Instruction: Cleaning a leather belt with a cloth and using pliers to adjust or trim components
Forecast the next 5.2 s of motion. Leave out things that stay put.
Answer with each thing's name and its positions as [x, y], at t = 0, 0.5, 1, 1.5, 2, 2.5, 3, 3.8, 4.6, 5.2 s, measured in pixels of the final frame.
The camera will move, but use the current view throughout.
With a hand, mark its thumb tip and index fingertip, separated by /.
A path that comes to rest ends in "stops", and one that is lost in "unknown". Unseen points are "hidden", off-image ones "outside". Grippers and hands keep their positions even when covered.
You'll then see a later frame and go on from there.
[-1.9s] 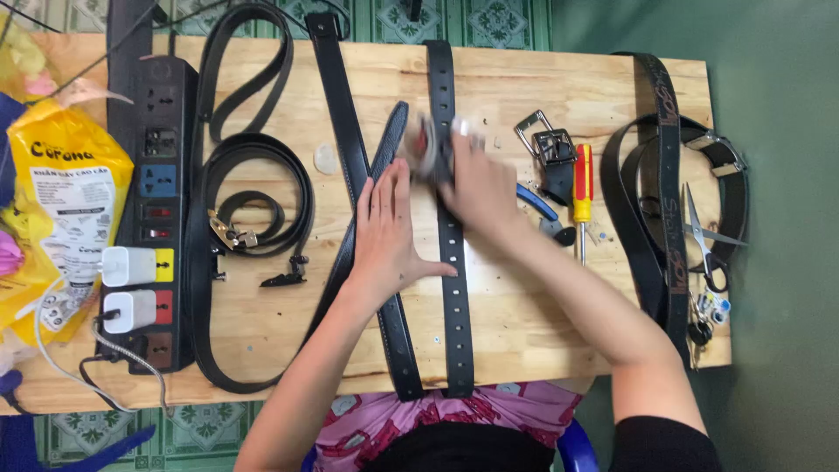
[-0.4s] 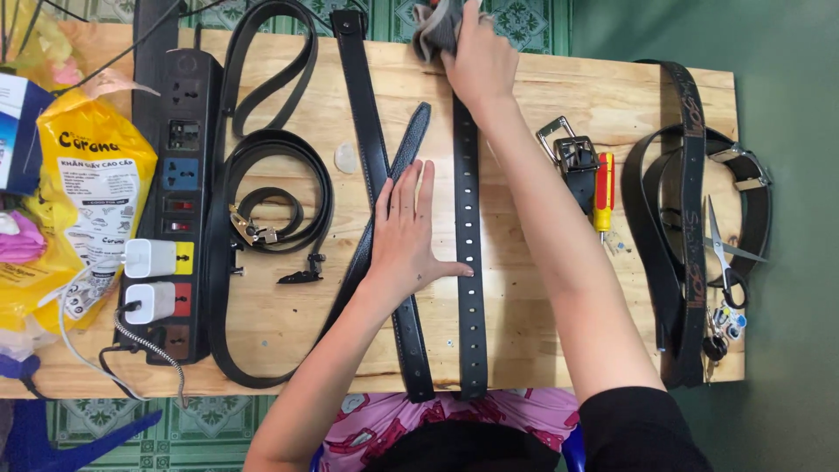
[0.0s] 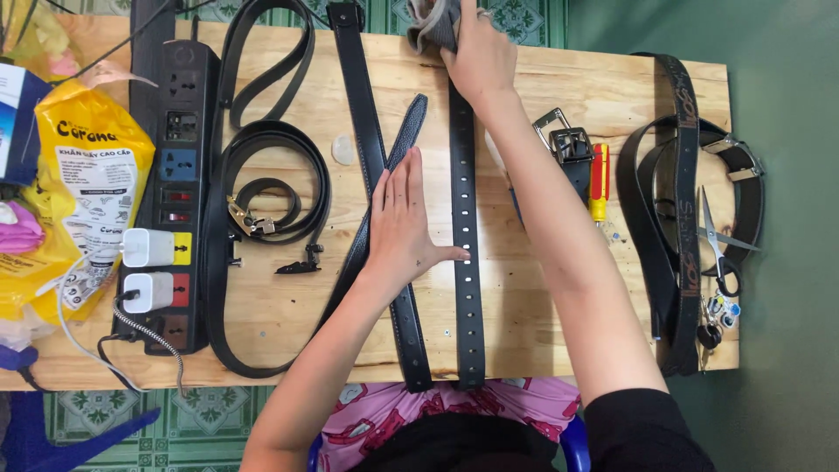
black perforated leather belt strap: [465, 228] [466, 231] [465, 229] [453, 234] [453, 231] [453, 230] [460, 234] [466, 233] [460, 219] [478, 213]
gray cleaning cloth: [434, 26] [443, 150] [443, 168] [432, 113] [436, 107] [439, 162] [570, 271] [743, 196] stops
left hand: [471, 260]/[415, 152] [467, 264]/[411, 149] [468, 258]/[419, 152] [467, 251]/[409, 148] [469, 252]/[407, 151] [470, 254]/[405, 146] [473, 253]/[454, 170] [474, 229]/[462, 174] [467, 178]/[468, 178] [484, 212]/[486, 227]
right hand: [443, 47]/outside [456, 186]/[466, 135] [455, 201]/[468, 164] [443, 149]/[466, 106] [442, 136]/[467, 79] [452, 197]/[466, 157] [570, 285]/[599, 266] [647, 216]/[648, 217] [529, 217]/[554, 176] [539, 227]/[578, 171]

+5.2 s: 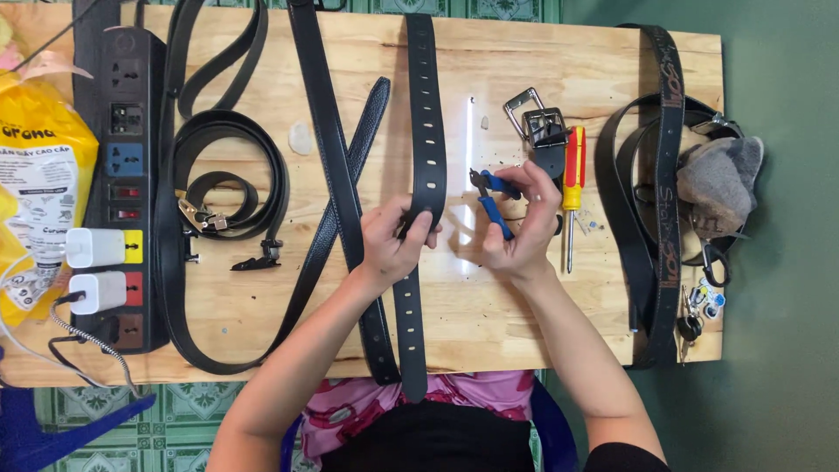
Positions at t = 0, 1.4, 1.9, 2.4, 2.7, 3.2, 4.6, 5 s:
black perforated leather belt strap: [423, 210] [415, 200] [393, 205] [395, 205] [392, 206] [416, 197] [429, 206] [431, 206]
blue-handled cutting pliers: [492, 195] [462, 206] [457, 206] [461, 206] [463, 205] [463, 205] [469, 221] [470, 217]
left hand: [429, 209]/[433, 224] [409, 192]/[434, 195] [422, 187]/[420, 179] [425, 189]/[421, 186] [418, 181]/[421, 183] [414, 181]/[426, 159] [434, 216]/[434, 189] [433, 211]/[432, 185]
right hand: [487, 224]/[529, 164] [454, 215]/[469, 184] [450, 211]/[463, 186] [455, 211]/[466, 188] [457, 210]/[469, 187] [453, 218]/[469, 175] [456, 227]/[470, 188] [458, 225]/[471, 192]

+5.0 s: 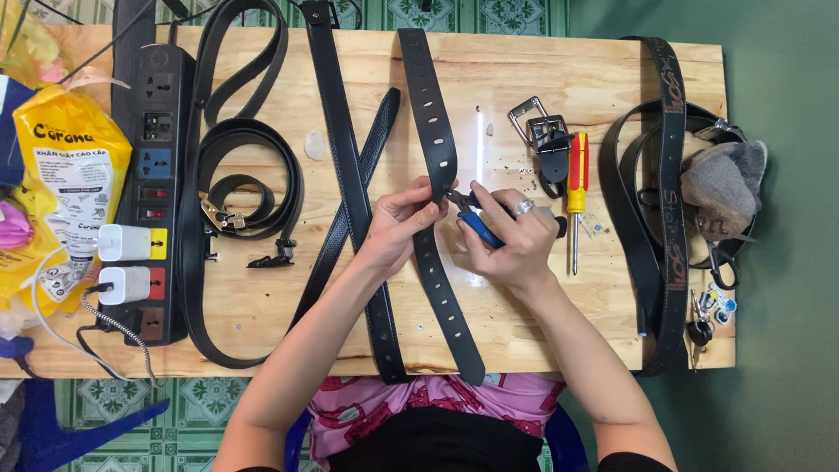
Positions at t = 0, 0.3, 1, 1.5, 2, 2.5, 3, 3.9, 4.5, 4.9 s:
blue-handled cutting pliers: [472, 212] [479, 208] [466, 211] [476, 209] [461, 214] [460, 215] [452, 218] [471, 208] [478, 208] [478, 209]
right hand: [460, 220]/[472, 189] [469, 218]/[477, 182] [455, 220]/[463, 185] [463, 217]/[465, 187] [451, 223]/[454, 196] [453, 221]/[442, 190] [467, 218]/[436, 218] [456, 216]/[474, 171] [463, 209]/[481, 172] [466, 207]/[479, 175]

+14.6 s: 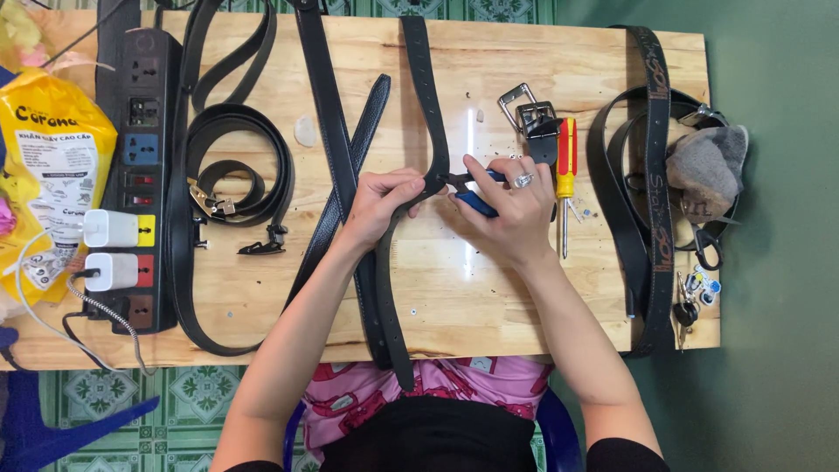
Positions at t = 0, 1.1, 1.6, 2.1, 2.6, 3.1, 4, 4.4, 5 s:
left hand: [425, 183]/[440, 186] [419, 190]/[430, 195] [423, 188]/[436, 188] [427, 190]/[440, 185] [424, 187]/[438, 185] [425, 190]/[439, 187] [433, 187]/[436, 163] [446, 206]/[440, 174] [451, 209]/[442, 180]

